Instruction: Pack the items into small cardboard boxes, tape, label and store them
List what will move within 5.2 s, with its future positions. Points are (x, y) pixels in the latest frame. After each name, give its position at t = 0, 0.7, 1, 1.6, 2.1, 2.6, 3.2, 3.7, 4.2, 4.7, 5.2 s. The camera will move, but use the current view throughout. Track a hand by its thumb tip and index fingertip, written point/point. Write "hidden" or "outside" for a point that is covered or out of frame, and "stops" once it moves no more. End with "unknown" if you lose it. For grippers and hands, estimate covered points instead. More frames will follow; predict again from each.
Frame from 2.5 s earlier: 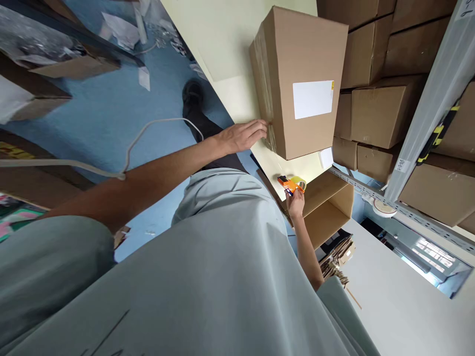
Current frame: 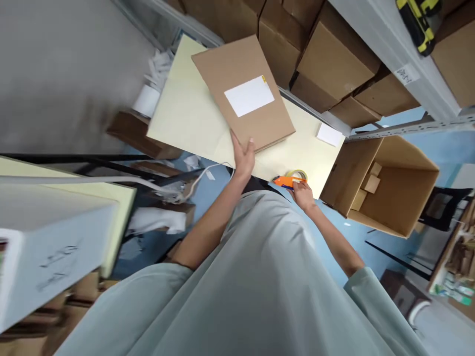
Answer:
small cardboard box with white label: (245, 95) (242, 105) (244, 106) (254, 119) (253, 130) (251, 132) (250, 132) (242, 132) (250, 134) (259, 136) (259, 138)
orange and blue tape dispenser: (290, 180) (277, 179) (310, 183) (292, 147) (262, 171) (311, 191) (306, 159) (278, 175) (319, 189) (306, 168) (330, 133)
left hand: (255, 140)/(238, 122) (245, 125)/(221, 111) (245, 125)/(219, 108) (250, 135)/(231, 115) (257, 128)/(245, 106) (259, 133)/(247, 107) (260, 134)/(252, 108) (287, 163)/(290, 151) (286, 173)/(290, 162) (278, 178)/(293, 175) (301, 168)/(314, 152)
right hand: (288, 189)/(291, 186) (275, 189)/(278, 184) (303, 190)/(308, 188) (294, 156)/(294, 153) (267, 181)/(262, 173) (305, 198)/(308, 195) (300, 167)/(305, 163) (281, 183)/(276, 176) (315, 194)/(316, 192) (301, 172)/(303, 171) (326, 139)/(334, 134)

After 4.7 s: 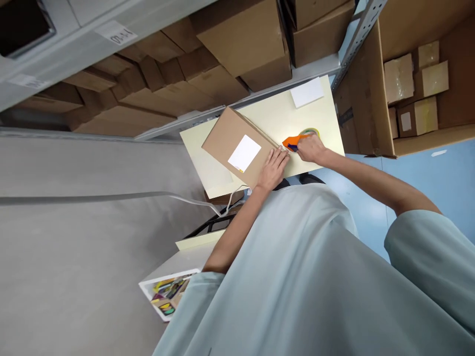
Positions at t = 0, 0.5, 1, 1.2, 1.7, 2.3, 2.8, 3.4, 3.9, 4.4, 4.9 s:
orange and blue tape dispenser: (301, 140) (280, 98) outside outside outside stops
left hand: (281, 169)/(292, 156) (279, 152)/(274, 130) outside outside (217, 139)/(222, 136) (279, 156)/(277, 145) stops
right hand: (298, 148)/(302, 145) (276, 108)/(285, 91) outside outside (206, 22)/outside (295, 150)/(294, 151) (283, 142)/(286, 146) (280, 143)/(285, 146) (283, 143)/(286, 144) (279, 141)/(280, 143) (284, 137)/(284, 138)

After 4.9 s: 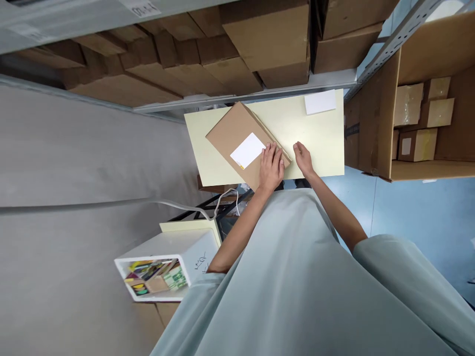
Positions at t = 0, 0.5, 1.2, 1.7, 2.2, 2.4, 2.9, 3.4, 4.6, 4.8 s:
small cardboard box with white label: (246, 146) (245, 146) (246, 148) (246, 140) (249, 139) (249, 137) (249, 138) (249, 125) (251, 138) (252, 140)
left hand: (283, 161)/(283, 149) (279, 160)/(282, 148) (224, 96)/(224, 96) (205, 143)/(215, 145) (216, 137)/(221, 136) (213, 137)/(213, 134) (209, 143)/(215, 135) (222, 154)/(224, 148) (213, 132)/(215, 125) (212, 130)/(204, 125)
right hand: (290, 143)/(290, 143) (281, 151)/(282, 146) (288, 150)/(280, 157) (271, 151)/(291, 134) (269, 139)/(275, 138) (275, 134)/(277, 139) (278, 139)/(281, 135) (276, 149)/(280, 146) (272, 118)/(281, 112) (290, 110)/(293, 106)

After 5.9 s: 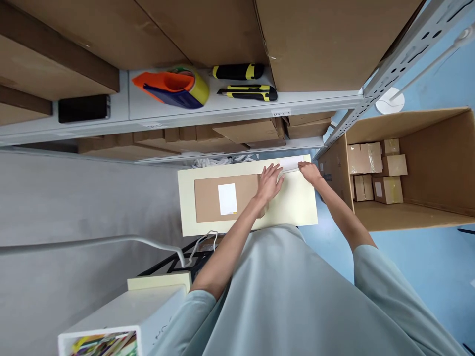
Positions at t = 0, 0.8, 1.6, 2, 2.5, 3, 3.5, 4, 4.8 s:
white label with yellow corner: (292, 163) (292, 164) (294, 163) (288, 164) (276, 167) (276, 169) (274, 171) (234, 211) (152, 265)
left hand: (282, 176)/(284, 169) (288, 172)/(290, 162) (287, 173)/(289, 166) (289, 173)/(291, 156) (277, 176)/(274, 165) (280, 178)/(272, 165) (276, 185)/(270, 169) (230, 220)/(234, 199) (160, 242)/(182, 232)
right hand: (303, 170)/(297, 168) (297, 169)/(296, 158) (302, 164)/(300, 166) (290, 162)/(289, 153) (289, 172)/(283, 157) (286, 173)/(281, 157) (286, 171)/(282, 157) (282, 176)/(286, 156) (177, 250)/(198, 240)

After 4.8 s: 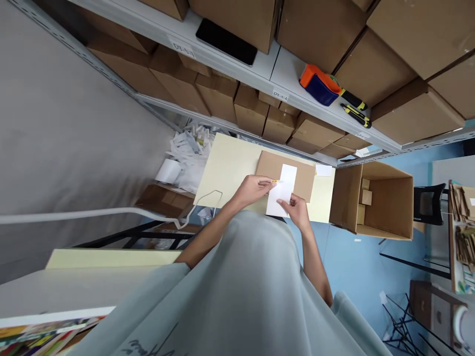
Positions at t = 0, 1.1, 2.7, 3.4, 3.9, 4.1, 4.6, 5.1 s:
white label with yellow corner: (279, 200) (286, 200) (291, 186) (281, 175) (298, 187) (304, 190) (297, 188) (283, 189)
left hand: (278, 185)/(277, 186) (287, 199)/(282, 201) unknown
right hand: (277, 199)/(278, 199) (287, 199)/(285, 198) (301, 198)/(299, 201) (290, 199)/(286, 195) (312, 188)/(308, 190) (315, 188)/(312, 191) (329, 185)/(325, 188) (293, 200)/(290, 203)

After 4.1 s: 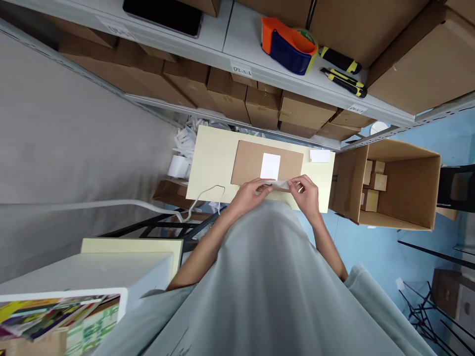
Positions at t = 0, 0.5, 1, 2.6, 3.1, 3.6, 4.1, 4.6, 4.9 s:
white label with yellow corner: (277, 185) (270, 183) (252, 184) (270, 169) stops
left hand: (274, 189)/(275, 186) (271, 179)/(271, 175) (257, 186)/(256, 187) (261, 169)/(261, 174) unknown
right hand: (289, 181)/(288, 185) (306, 178)/(304, 180) (263, 197)/(262, 200) (279, 173)/(277, 176) (279, 174)/(278, 177) (279, 174)/(278, 177) (275, 176)/(277, 172) (275, 178)/(277, 165) (277, 171)/(279, 158)

